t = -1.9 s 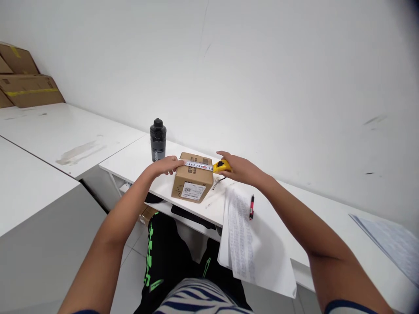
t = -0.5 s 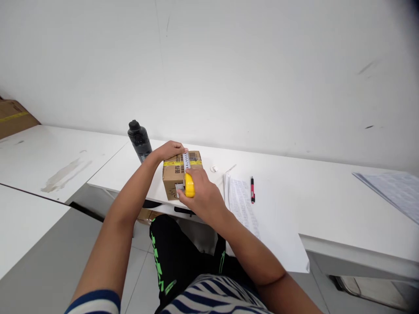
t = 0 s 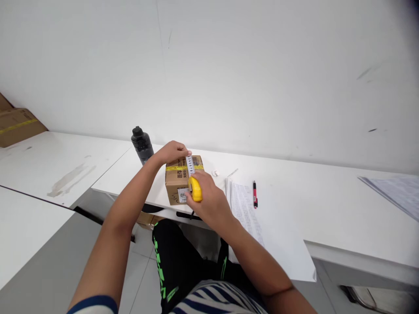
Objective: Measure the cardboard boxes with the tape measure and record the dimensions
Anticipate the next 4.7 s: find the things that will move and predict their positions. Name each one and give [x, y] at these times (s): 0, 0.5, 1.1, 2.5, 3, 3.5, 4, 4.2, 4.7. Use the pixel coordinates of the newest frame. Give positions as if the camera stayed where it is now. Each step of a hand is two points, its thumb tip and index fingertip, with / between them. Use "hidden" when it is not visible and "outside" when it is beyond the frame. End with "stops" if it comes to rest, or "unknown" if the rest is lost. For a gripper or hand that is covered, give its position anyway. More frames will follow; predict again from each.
yellow tape measure: [196, 188] [218, 164] [162, 175] [168, 177] [169, 177] [197, 179] [214, 181] [213, 181] [173, 163]
small cardboard box with yellow tape and white label: [182, 180] [181, 179] [178, 199] [182, 194] stops
left hand: [194, 155]/[186, 160] [182, 173]/[178, 158] [162, 188]/[162, 176] [163, 188]/[161, 175] [160, 188]/[163, 178] [158, 188]/[163, 179] [158, 186]/[162, 177] [158, 185]/[162, 177] [158, 179]/[144, 169]
right hand: [190, 191]/[190, 175] [213, 170]/[223, 152] [156, 177]/[153, 166] [163, 182]/[160, 170] [164, 182]/[161, 170] [190, 183]/[188, 171] [209, 185]/[208, 173] [209, 185]/[207, 174] [171, 168]/[168, 155]

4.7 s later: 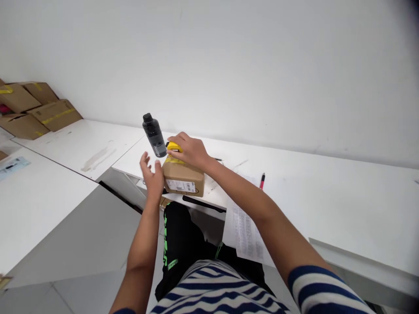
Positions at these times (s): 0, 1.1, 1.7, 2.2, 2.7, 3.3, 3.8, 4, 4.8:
yellow tape measure: [174, 147] [247, 159] stops
red and black pen: [262, 181] [286, 180] [280, 177] [280, 178] [283, 177] [284, 177] [284, 177] [287, 178] [260, 169]
left hand: [159, 161]/[148, 151] [250, 153]/[246, 156] [253, 155]/[247, 159] stops
right hand: [171, 151]/[170, 140] [271, 168]/[264, 176] [260, 172]/[262, 182] [261, 172]/[261, 181] [262, 172]/[263, 181] [264, 171]/[264, 181] [263, 171]/[264, 181] [269, 167]/[268, 174] [272, 170]/[268, 166]

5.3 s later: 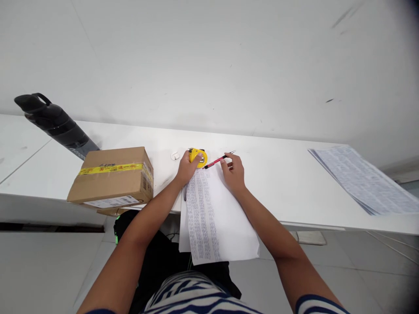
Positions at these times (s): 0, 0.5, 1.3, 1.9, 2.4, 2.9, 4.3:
yellow tape measure: [198, 158] [199, 158] [198, 158] [196, 157] [120, 228] [154, 179] [108, 210]
red and black pen: [219, 160] [226, 160] [247, 161] [205, 184] stops
left hand: [202, 152]/[197, 155] [201, 154]/[197, 155] [201, 153]/[197, 155] [204, 161]/[196, 154] [115, 250]/[103, 227] [66, 176]/[64, 188] [126, 148]/[118, 160]
right hand: [222, 160]/[224, 154] [226, 162]/[239, 148] [228, 159]/[224, 159] [216, 166]/[213, 154] [131, 244]/[100, 217] unknown

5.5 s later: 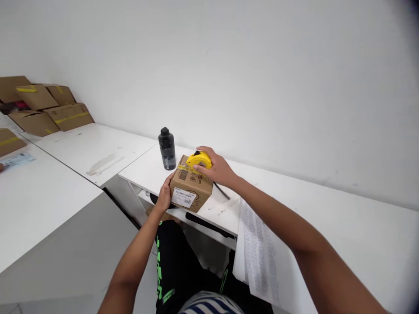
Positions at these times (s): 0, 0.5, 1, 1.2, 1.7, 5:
yellow tape measure: [200, 161] [179, 162] [177, 161] [177, 164] [204, 166] [326, 206]
small cardboard box with yellow tape and white label: [192, 185] [186, 189] [188, 168] stops
red and black pen: [267, 210] [267, 210] [267, 210] [267, 210] [267, 210] [290, 203]
left hand: [164, 184]/[176, 172] [162, 177]/[168, 170] [176, 174]/[167, 163] [176, 174]/[170, 164] [175, 175]/[175, 167] unknown
right hand: [194, 168]/[196, 150] [177, 168]/[178, 146] [176, 168]/[171, 146] [176, 169]/[170, 150] [203, 173]/[199, 156] [281, 195]/[278, 190]

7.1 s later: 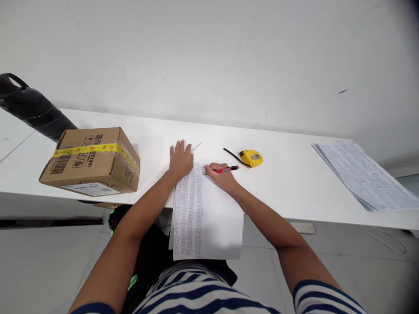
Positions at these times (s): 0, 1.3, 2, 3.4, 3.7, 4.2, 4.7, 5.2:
yellow tape measure: [252, 158] [252, 158] [252, 158] [233, 152] [99, 194] [51, 208] [108, 164] [113, 171]
red and black pen: [224, 169] [227, 169] [226, 168] [208, 185] stops
left hand: [191, 154]/[190, 145] [192, 154]/[191, 148] [191, 154]/[192, 149] [199, 156]/[199, 146] [102, 178]/[113, 187] outside [72, 163]/[67, 174] outside
right hand: [204, 167]/[213, 177] [206, 167]/[213, 177] [207, 167]/[214, 177] [223, 152]/[236, 139] [140, 179]/[113, 186] [126, 178]/[84, 174] [129, 161]/[114, 150] [157, 157]/[140, 140]

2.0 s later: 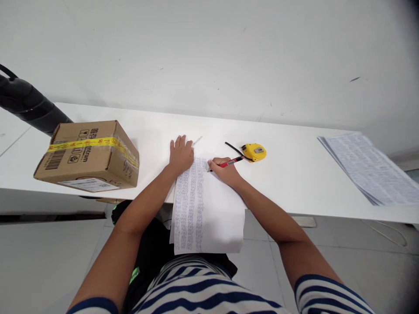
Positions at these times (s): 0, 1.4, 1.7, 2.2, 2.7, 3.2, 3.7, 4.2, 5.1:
yellow tape measure: [255, 153] [234, 147] [45, 216] outside [89, 165] [84, 177] [125, 216] [42, 117] [60, 130]
red and black pen: [227, 163] [209, 180] stops
left hand: [191, 149]/[192, 144] [199, 151]/[199, 140] [94, 174]/[108, 183] outside [67, 160]/[63, 170] outside outside [82, 181]/[93, 198] [81, 184]/[93, 165]
right hand: [207, 162]/[215, 172] [224, 146]/[238, 133] [137, 175]/[104, 183] [122, 174]/[74, 171] [126, 156]/[109, 144] [155, 152]/[134, 133] [178, 169]/[175, 155] [92, 108]/[65, 102] [101, 118]/[78, 114]

